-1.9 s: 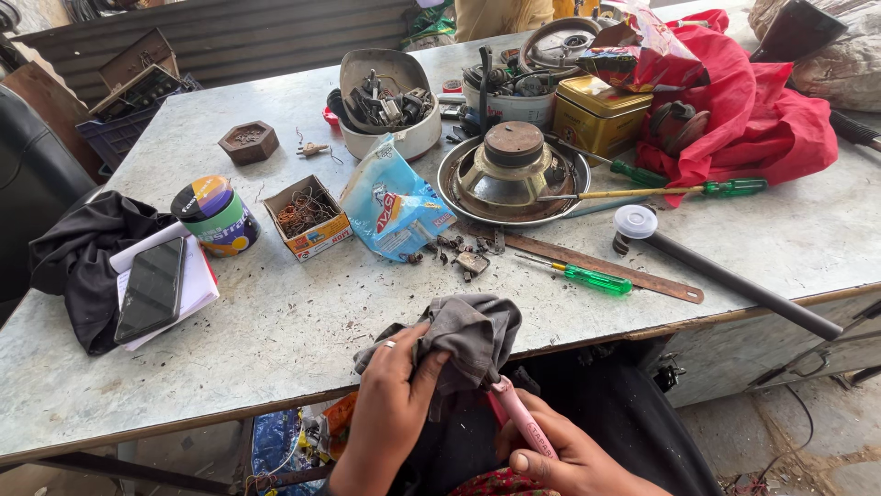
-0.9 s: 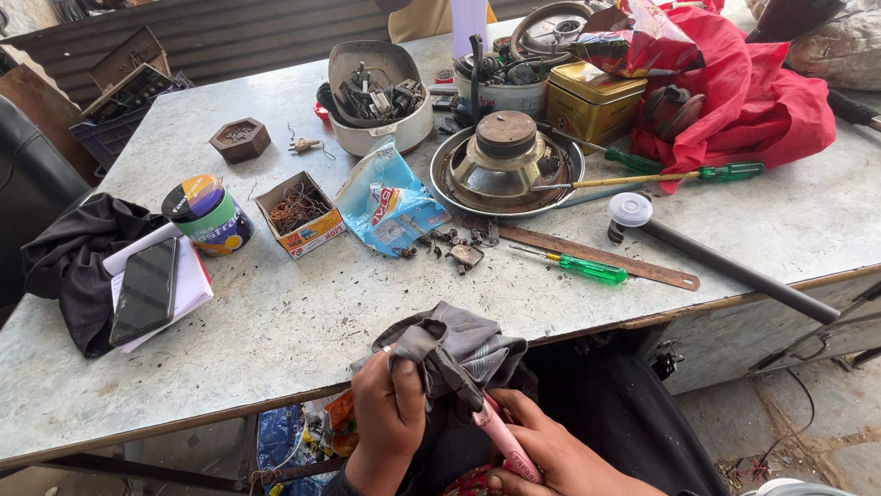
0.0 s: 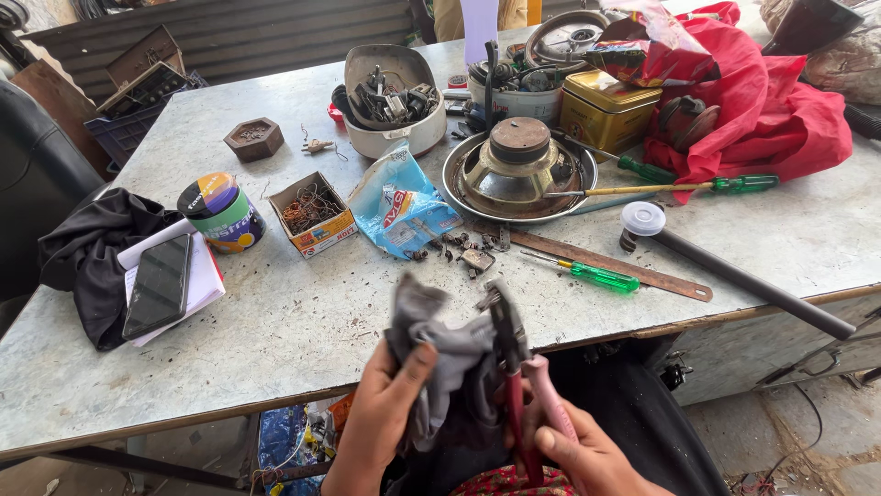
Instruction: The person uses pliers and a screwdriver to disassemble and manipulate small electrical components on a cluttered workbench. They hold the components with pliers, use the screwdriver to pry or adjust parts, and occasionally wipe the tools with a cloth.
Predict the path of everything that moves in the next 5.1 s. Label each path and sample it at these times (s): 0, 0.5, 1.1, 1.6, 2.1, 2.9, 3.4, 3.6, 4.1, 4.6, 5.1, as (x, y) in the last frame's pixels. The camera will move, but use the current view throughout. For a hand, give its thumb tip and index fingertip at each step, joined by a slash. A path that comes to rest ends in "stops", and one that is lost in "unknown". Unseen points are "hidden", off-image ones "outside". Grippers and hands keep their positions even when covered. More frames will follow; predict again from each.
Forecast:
pink-handled pliers: (524, 372) (506, 407) (487, 437) (488, 437) (499, 438) (505, 444) (517, 438) (525, 431) (517, 435) (510, 451) (509, 418)
grey checked cloth: (443, 353) (450, 349) (452, 370) (442, 377) (432, 388) (427, 378) (432, 375) (430, 369) (415, 384) (425, 406) (422, 414)
small component with copper wire: hidden hidden hidden hidden (428, 358) (433, 364) (433, 356) (442, 341) (433, 360) stops
left hand: (424, 347)/(439, 340) (451, 360)/(430, 326) (449, 382)/(424, 360) (425, 377)/(422, 370) (401, 348)/(410, 370) (422, 347)/(423, 341) (394, 351)/(411, 321) (374, 349)/(412, 321) (402, 377)/(408, 339) (421, 363)/(412, 360) (408, 356)/(414, 365)
right hand: (545, 439)/(515, 426) (524, 485)/(502, 405) (506, 466)/(488, 443) (499, 483)/(473, 441) outside/(486, 455) outside (565, 489)/(525, 495) (554, 489)/(514, 491) (593, 479)/(532, 478) outside/(511, 460) (509, 452)/(520, 444)

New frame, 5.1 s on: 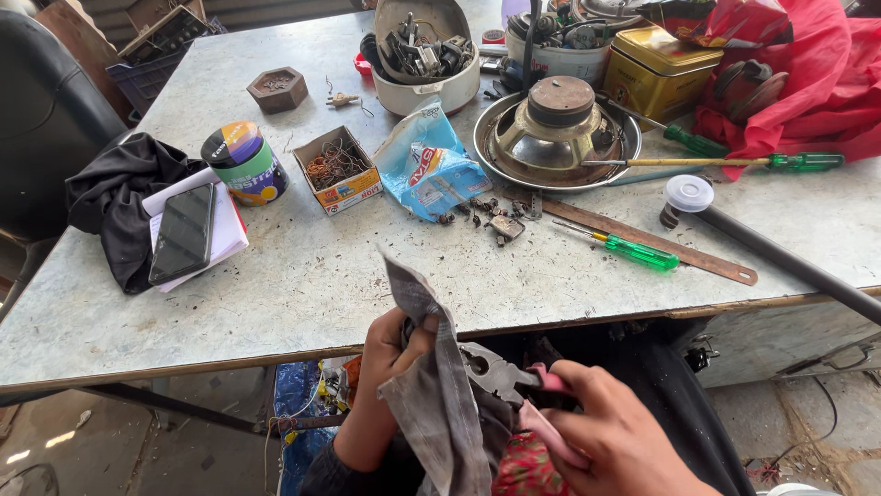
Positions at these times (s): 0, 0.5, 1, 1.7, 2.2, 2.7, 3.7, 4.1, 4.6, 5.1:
pink-handled pliers: (531, 397) (543, 394) (538, 427) (534, 445) (531, 445) (536, 453) (537, 416) (546, 394) (567, 428) (561, 426)
grey checked cloth: (440, 386) (429, 382) (414, 375) (407, 378) (404, 384) (401, 394) (432, 380) (434, 389) (420, 385) (412, 389)
small component with copper wire: (448, 336) (444, 338) (445, 352) (443, 365) (439, 372) (442, 391) (454, 371) (459, 363) (431, 338) (426, 347)
left hand: (430, 327)/(434, 337) (404, 308)/(421, 298) (392, 341)/(405, 328) (405, 344)/(415, 312) (416, 357)/(421, 315) (419, 386)/(429, 331) (445, 359)/(443, 338) (432, 360)/(441, 346) (408, 361)/(421, 346) (401, 378)/(411, 363)
right hand: (529, 430)/(540, 424) (550, 469)/(532, 417) (590, 493)/(522, 461) (577, 493)/(525, 478) (571, 486)/(527, 475) (576, 488)/(536, 479) (550, 479)/(541, 440) (551, 426)/(545, 389) outside/(553, 480) (624, 472)/outside

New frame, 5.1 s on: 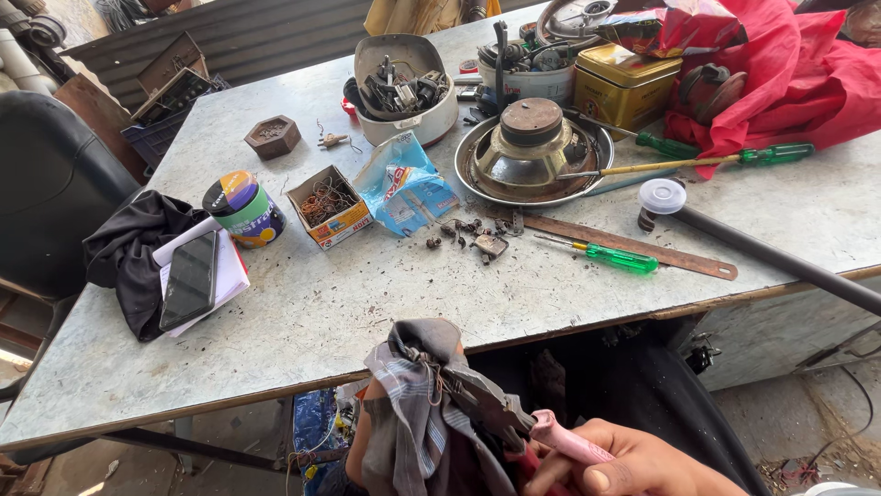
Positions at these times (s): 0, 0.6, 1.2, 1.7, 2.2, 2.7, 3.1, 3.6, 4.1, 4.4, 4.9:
pink-handled pliers: (531, 430) (523, 400) (523, 381) (530, 371) (598, 235) stops
grey checked cloth: (416, 406) (434, 400) (443, 398) (438, 393) (419, 367) (452, 381) (482, 392) (498, 394) (523, 398) (519, 399) (512, 391)
small component with copper wire: (427, 364) (432, 336) (441, 332) (419, 318) (393, 303) (476, 344) (502, 356) (529, 365) (548, 375) (544, 376) (536, 370)
left hand: (404, 396)/(413, 380) (419, 358)/(434, 343) (428, 348)/(429, 325) (406, 340)/(414, 314) (366, 343)/(397, 306) (470, 371)/(475, 349) (497, 369)/(501, 350) (525, 375)/(534, 356) (543, 403)/(546, 372) (538, 391)/(543, 360) (563, 412)/(553, 361)
right hand: (598, 471)/outside (539, 469)/(518, 420) (536, 428)/(521, 391) (533, 433)/(524, 384) (613, 275)/(624, 235) (514, 365)/(511, 340) (519, 368)/(517, 357) (549, 398)/(549, 366) (562, 393)/(557, 380) (553, 391)/(549, 385) (550, 404)/(545, 383)

